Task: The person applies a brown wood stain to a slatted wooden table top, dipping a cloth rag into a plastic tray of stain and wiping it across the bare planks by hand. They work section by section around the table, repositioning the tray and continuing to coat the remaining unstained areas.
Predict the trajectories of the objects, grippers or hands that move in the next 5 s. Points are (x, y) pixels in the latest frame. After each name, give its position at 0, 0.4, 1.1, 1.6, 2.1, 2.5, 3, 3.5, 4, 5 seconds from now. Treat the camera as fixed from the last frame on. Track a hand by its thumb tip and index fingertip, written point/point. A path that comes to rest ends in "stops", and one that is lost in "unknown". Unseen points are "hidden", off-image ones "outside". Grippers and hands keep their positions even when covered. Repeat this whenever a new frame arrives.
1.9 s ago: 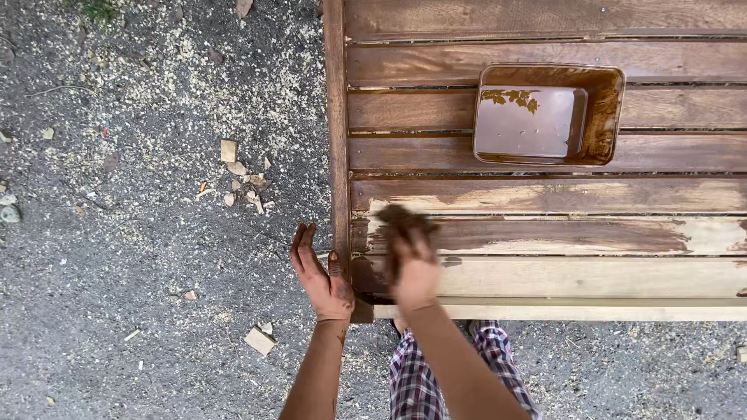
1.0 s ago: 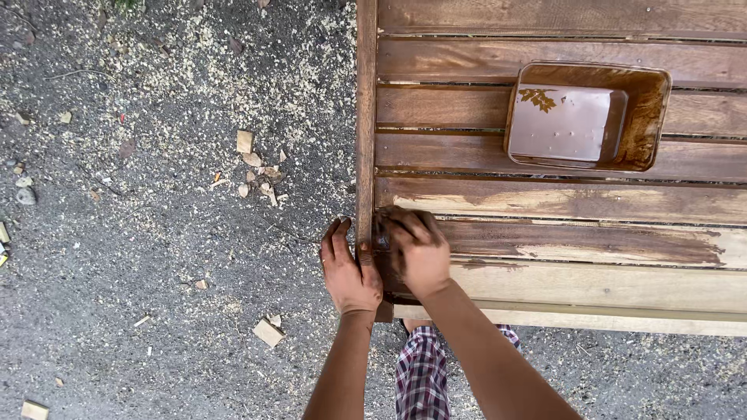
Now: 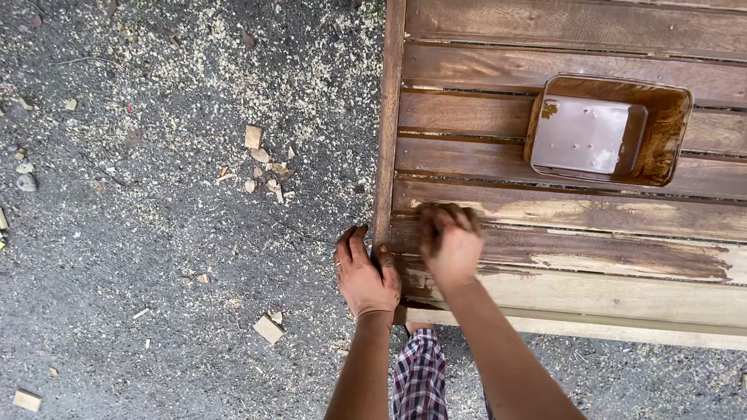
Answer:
stain-soaked brown rag: (434, 222) (475, 212) (435, 215) (595, 221) (705, 235) (557, 223) (603, 145) (650, 247) (717, 239) (580, 232)
rectangular plastic stain tray: (608, 131) (608, 131) (608, 131) (608, 131) (608, 131) (613, 137) (634, 143) (634, 151) stops
left hand: (380, 245)/(362, 227) (378, 245)/(362, 226) (373, 246)/(356, 227) (359, 248)/(341, 228) (418, 220)/(400, 191) (476, 167)/(474, 148) (501, 172)/(497, 161) (511, 257)/(496, 231) (510, 277)/(484, 247) (502, 294)/(489, 244)
right hand: (436, 218)/(428, 210) (468, 204)/(467, 189) (442, 226)/(438, 202) (581, 218)/(616, 197) (696, 242)/(704, 207) (555, 260)/(562, 227) (602, 169)/(589, 146) (626, 263)/(647, 229) (687, 244)/(718, 216) (574, 252)/(592, 212)

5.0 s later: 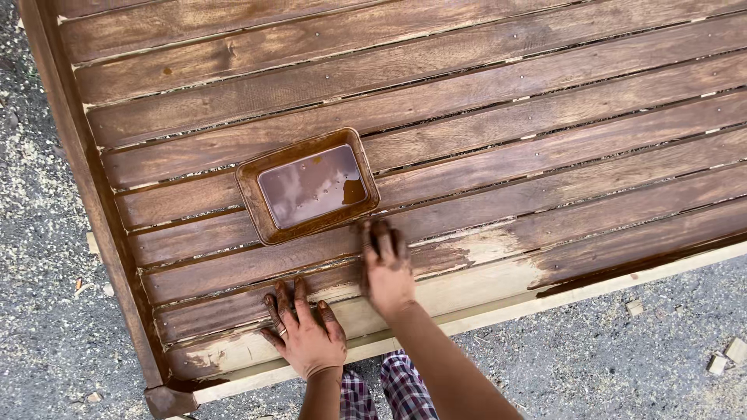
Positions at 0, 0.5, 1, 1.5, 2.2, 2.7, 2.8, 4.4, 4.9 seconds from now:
stain-soaked brown rag: (375, 241) (561, 198) (480, 214) (491, 234) (411, 266) (308, 178) (320, 191) (510, 242) (236, 295)
left hand: (325, 321)/(296, 280) (321, 309)/(294, 280) (329, 309)/(298, 278) (301, 315)/(276, 291) (270, 217)/(264, 194) (284, 218)/(270, 193) (275, 223)/(252, 200) (155, 328)/(147, 316) (156, 331)/(147, 321)
right hand: (379, 260)/(374, 222) (552, 208)/(569, 174) (470, 226)/(488, 184) (468, 246)/(468, 212) (400, 281)/(383, 254) (326, 193)/(302, 174) (328, 205)/(309, 194) (489, 242)/(490, 238) (252, 313)/(234, 303)

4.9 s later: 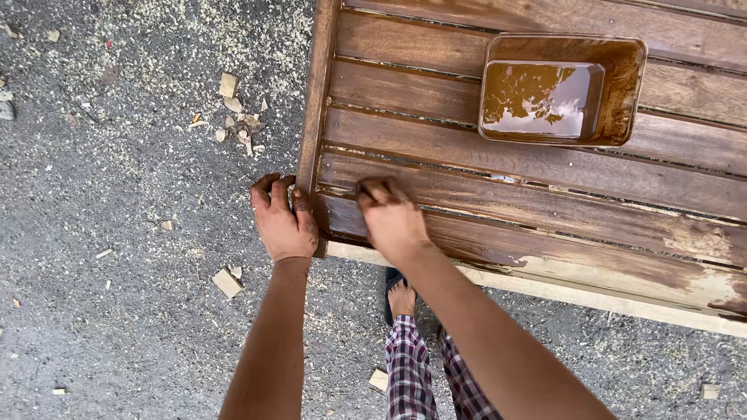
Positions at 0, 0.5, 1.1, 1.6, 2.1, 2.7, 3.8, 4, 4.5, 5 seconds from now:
stain-soaked brown rag: (373, 192) (377, 191) (338, 209) (578, 230) (523, 219) (502, 220) (721, 297) (543, 291) (571, 309) (631, 245)
rectangular plastic stain tray: (560, 90) (560, 90) (560, 90) (560, 90) (560, 90) (560, 90) (620, 177) (630, 194) (629, 202) (704, 256)
left hand: (297, 189)/(291, 177) (301, 188)/(293, 173) (299, 189)/(294, 174) (294, 203)/(288, 187) (294, 213)/(287, 195) (290, 216)/(274, 200) (501, 173)/(507, 158) (508, 189)/(507, 169) (501, 196)/(503, 171) (557, 236)/(567, 207)
right hand: (381, 217)/(368, 199) (374, 204)/(361, 184) (351, 209)/(332, 187) (593, 212)/(604, 216) (515, 217)/(506, 194) (489, 231)/(489, 208) (713, 292)/(731, 290) (521, 306)/(549, 288) (568, 336)/(547, 308) (630, 277)/(626, 247)

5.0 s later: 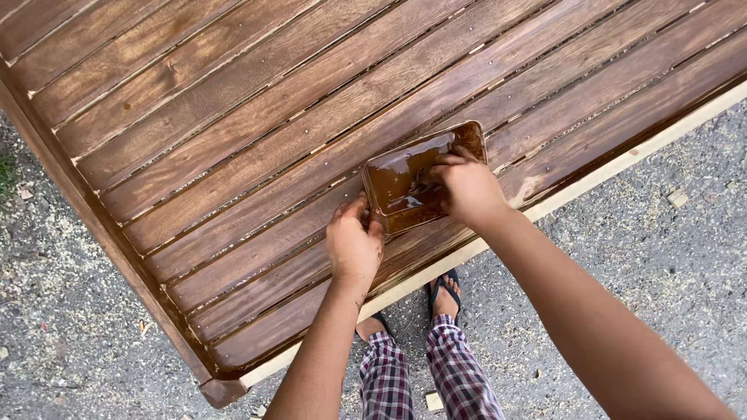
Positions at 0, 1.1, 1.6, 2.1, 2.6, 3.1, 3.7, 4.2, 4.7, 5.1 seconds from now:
stain-soaked brown rag: (432, 177) (581, 159) (415, 255) (484, 187) (557, 140) (451, 160) (510, 115) (356, 274) (496, 194) (343, 284)
rectangular plastic stain tray: (423, 177) (403, 120) (390, 98) (382, 84) stops
left hand: (372, 218)/(364, 193) (351, 177)/(343, 158) (351, 157)/(349, 156) (334, 209)/(319, 191) (290, 268)/(273, 247) (310, 256)/(290, 237) (248, 334)/(211, 320) (254, 316)/(219, 305) (271, 313)/(238, 287) (274, 320)/(241, 290)
right hand: (451, 198)/(430, 181) (563, 171)/(570, 147) (429, 278)/(412, 247) (482, 193)/(485, 176) (559, 156)/(545, 137) (460, 168)/(440, 157) (513, 117)/(508, 97) (393, 291)/(353, 286) (500, 193)/(487, 199) (359, 293)/(337, 287)

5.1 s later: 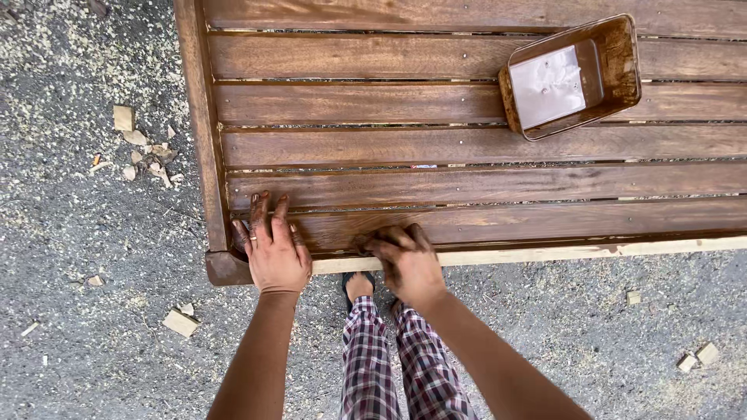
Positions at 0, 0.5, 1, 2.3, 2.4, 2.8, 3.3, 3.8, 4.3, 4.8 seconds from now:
stain-soaked brown rag: (381, 243) (456, 230) (540, 224) (297, 235) (322, 237) (509, 245) (645, 246) (546, 195) (705, 252) (667, 266)
rectangular plastic stain tray: (570, 78) (570, 78) (570, 78) (570, 78) (570, 78) (570, 78) (566, 91) (576, 101) (537, 44) (413, 119)
left hand: (295, 242)/(281, 196) (299, 248)/(289, 200) (257, 251)/(235, 223) (258, 201)/(223, 169) (278, 183)/(248, 148) (375, 166)/(367, 131) (451, 137)/(443, 118) (462, 141)/(448, 138) (398, 116)/(389, 109) (308, 186)/(298, 182)
right hand: (391, 259)/(374, 243) (453, 226)/(464, 215) (527, 215)/(542, 211) (276, 273)/(270, 236) (312, 277)/(300, 246) (504, 266)/(494, 249) (628, 248)/(638, 233) (548, 219)/(538, 189) (695, 249)/(705, 249) (661, 258)/(668, 266)

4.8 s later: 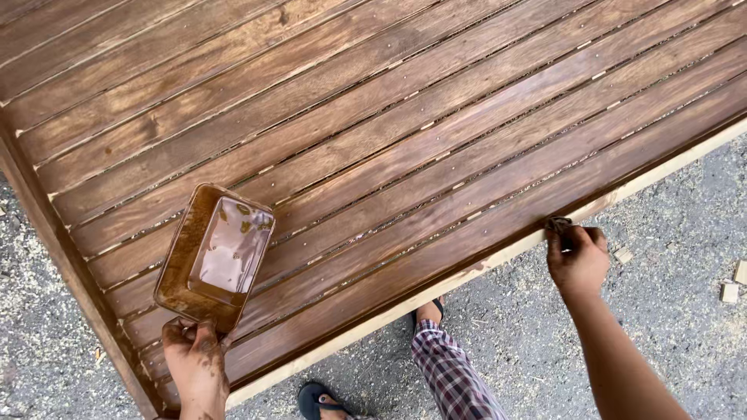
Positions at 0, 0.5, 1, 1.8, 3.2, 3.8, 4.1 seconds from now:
stain-soaked brown rag: (561, 231) (375, 326) (207, 409) (253, 382) (255, 375) (389, 317) (345, 307)
rectangular plastic stain tray: (216, 257) (124, 391) outside outside outside (241, 370) (293, 352)
left hand: (206, 319)/(197, 320) (140, 413)/(126, 408) outside outside outside (241, 392)/(233, 368) (287, 373)/(270, 347)
right hand: (551, 227)/(564, 230) (367, 324)/(377, 312) (196, 418)/(199, 400) (240, 381)/(242, 370) (261, 383)/(251, 371) (393, 315)/(390, 300) (353, 316)/(350, 304)

